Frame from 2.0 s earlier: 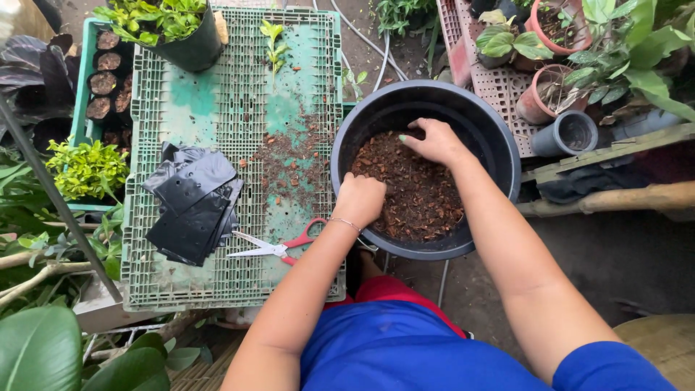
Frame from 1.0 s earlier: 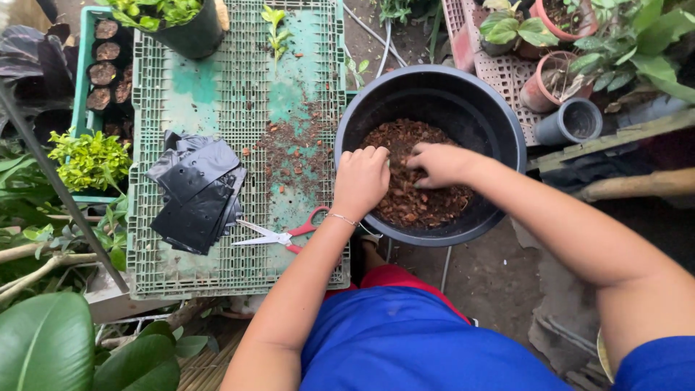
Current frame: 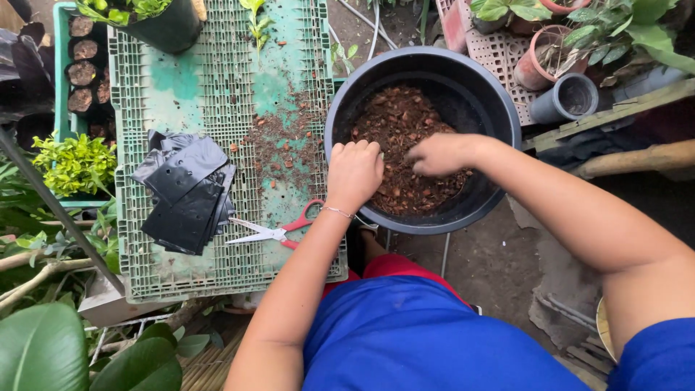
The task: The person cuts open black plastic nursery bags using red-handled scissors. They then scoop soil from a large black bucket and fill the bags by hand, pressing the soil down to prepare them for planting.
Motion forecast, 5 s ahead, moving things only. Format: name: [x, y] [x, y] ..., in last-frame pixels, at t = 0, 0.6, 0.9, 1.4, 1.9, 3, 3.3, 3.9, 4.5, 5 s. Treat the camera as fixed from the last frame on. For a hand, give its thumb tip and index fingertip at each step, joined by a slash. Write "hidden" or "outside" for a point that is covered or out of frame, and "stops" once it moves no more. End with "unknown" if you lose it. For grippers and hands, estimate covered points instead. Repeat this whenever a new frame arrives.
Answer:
stack of black nursery bags: [185, 218] [185, 218] [185, 218] [185, 218] [185, 218] [185, 218] [185, 218] [185, 218] [201, 199] [210, 194]
small black perforated nursery bag: [187, 169] [187, 169] [187, 169] [187, 169] [187, 169] [187, 169] [210, 157] [275, 186] [282, 174] [265, 195]
brown soil and bark mix: [407, 150] [410, 159] [408, 150] [415, 156] [415, 144] [396, 160] [375, 177] stops
left hand: [380, 156]/[373, 159] [377, 156]/[375, 153] [379, 156]/[376, 157] [380, 159]/[377, 157] [371, 148]/[374, 124] [215, 145]/[203, 124] [199, 158]/[191, 141] [235, 180]/[234, 175] [215, 215]/[182, 201] [201, 194]/[190, 194]
right hand: [417, 170]/[408, 161] [392, 153]/[378, 143] [457, 194]/[461, 178] [407, 120]/[408, 114] [368, 169]/[354, 148] [408, 186]/[397, 155] [406, 159]/[380, 142] [268, 172]/[266, 164] [275, 160]/[271, 155] [246, 180]/[247, 171]

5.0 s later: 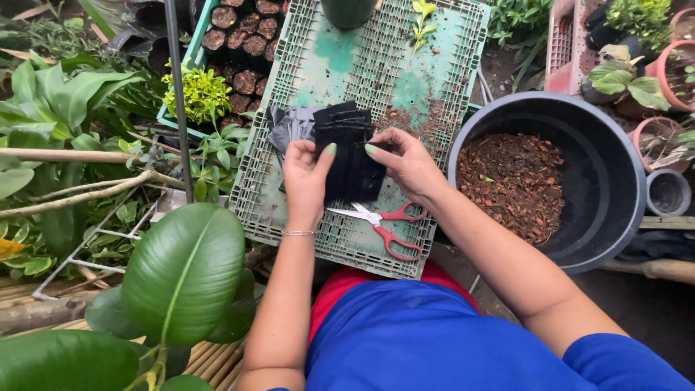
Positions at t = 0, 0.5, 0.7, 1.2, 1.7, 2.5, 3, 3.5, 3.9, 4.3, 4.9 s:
stack of black nursery bags: [343, 152] [366, 159] [374, 149] [372, 170] [339, 161] [336, 157] [341, 154] [383, 132] [385, 134] [370, 146] [361, 166]
left hand: [331, 149]/[320, 146] [344, 146]/[356, 134] [333, 141]/[330, 128] [322, 164]/[288, 145] [316, 152]/[284, 147] [294, 151]/[298, 136] [305, 142]/[288, 127] [360, 189]/[321, 131] [368, 172]/[356, 137] [339, 171]/[329, 144] [352, 176]/[332, 142]
right hand: [373, 151]/[375, 144] [368, 149]/[371, 135] [374, 149]/[375, 137] [379, 144]/[378, 134] [347, 137]/[356, 127] [342, 140]/[352, 126] [367, 134]/[358, 127] [416, 115]/[396, 108] [380, 156]/[391, 131] [395, 161]/[399, 119] [376, 149]/[385, 140]

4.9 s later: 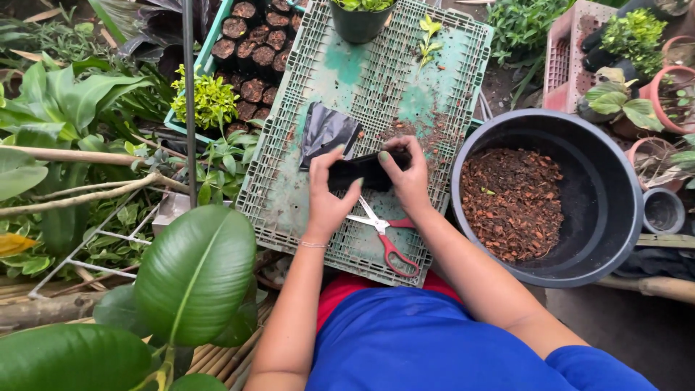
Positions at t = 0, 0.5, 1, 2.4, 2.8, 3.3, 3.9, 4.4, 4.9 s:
stack of black nursery bags: [366, 172] [367, 171] [371, 171] [369, 169] [375, 177] [380, 167] [378, 172] [371, 167] [371, 168]
left hand: [357, 181]/[338, 147] [331, 160]/[324, 157] [334, 144]/[335, 149] [343, 157]/[329, 145] [349, 161]/[342, 149] [366, 176]/[355, 151] [394, 198]/[356, 134] [353, 177]/[330, 136] [354, 177]/[323, 135]
right hand: [381, 155]/[389, 147] [399, 153]/[406, 147] [396, 141]/[391, 136] [377, 168]/[396, 134] [397, 145]/[402, 142] [426, 127]/[420, 130] [410, 134]/[410, 136] [384, 179]/[405, 132] [385, 177]/[406, 130]

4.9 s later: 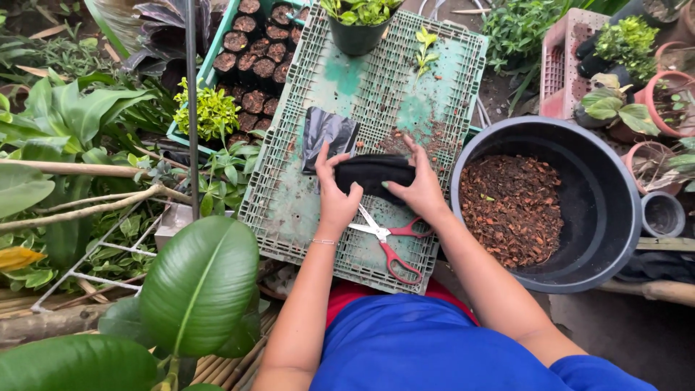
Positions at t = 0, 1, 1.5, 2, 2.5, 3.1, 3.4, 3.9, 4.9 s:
stack of black nursery bags: [372, 175] [367, 180] [365, 179] [368, 180] [368, 179] [369, 187] [367, 188] [365, 185] [364, 192]
left hand: [356, 184]/[324, 143] [350, 184]/[329, 158] [337, 170]/[330, 163] [345, 174]/[331, 163] [346, 176]/[342, 163] [338, 171]/[339, 167] [372, 202]/[335, 160] [349, 188]/[342, 180] [334, 179]/[332, 173]
right hand: [386, 184]/[406, 138] [374, 190]/[387, 165] [390, 163]/[396, 152] [393, 166]/[398, 152] [395, 161]/[397, 151] [395, 163]/[399, 151] [400, 157]/[397, 154] [377, 195]/[386, 178] [370, 201]/[372, 179]

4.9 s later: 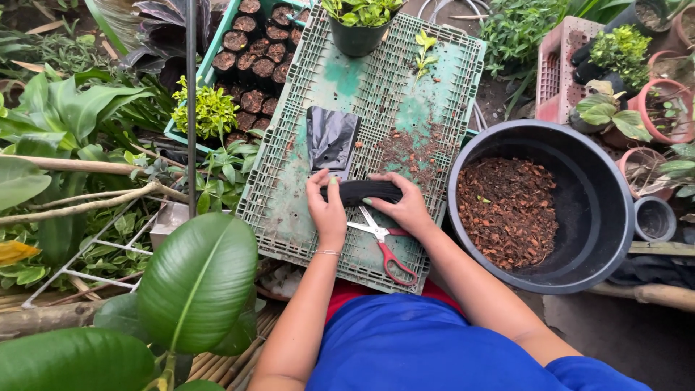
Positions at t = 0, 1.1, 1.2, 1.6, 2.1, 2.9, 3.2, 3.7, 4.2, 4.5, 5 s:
stack of black nursery bags: [364, 192] [392, 130] [393, 109] [391, 104] stops
crumpled black nursery bag: [331, 139] [331, 139] [331, 139] [331, 139] [347, 147] [386, 173] [390, 173] [387, 190] [369, 179] [360, 175] [368, 173]
left hand: [334, 179]/[331, 173] [314, 171]/[304, 164] [321, 172]/[305, 162] [330, 173]/[321, 170] [323, 174]/[320, 170] [350, 187]/[350, 179] [351, 180]/[348, 181] [341, 182]/[344, 184] [323, 170]/[331, 178] [318, 170]/[325, 175] [323, 173]/[329, 178]
right hand: [369, 202]/[372, 180] [404, 130]/[406, 115] [407, 110]/[408, 96] [405, 107]/[413, 88] [361, 141]/[365, 125] [415, 157]/[417, 157] [433, 162]/[439, 163] [423, 175]/[427, 138] [422, 189]/[427, 170] [396, 214]/[403, 186] [396, 194]/[399, 184]

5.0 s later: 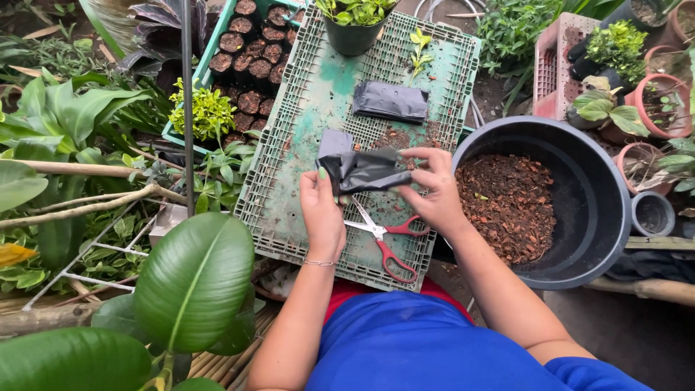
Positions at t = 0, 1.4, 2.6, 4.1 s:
crumpled black nursery bag: [365, 172] [378, 192] [397, 213] [388, 92]
left hand: [321, 173]/[326, 178] [342, 172]/[346, 166] [374, 189]/[368, 187] [309, 175]/[296, 166]
right hand: [394, 193]/[397, 183] [422, 181]/[416, 171] [389, 206]/[395, 195] [416, 94]/[430, 92]

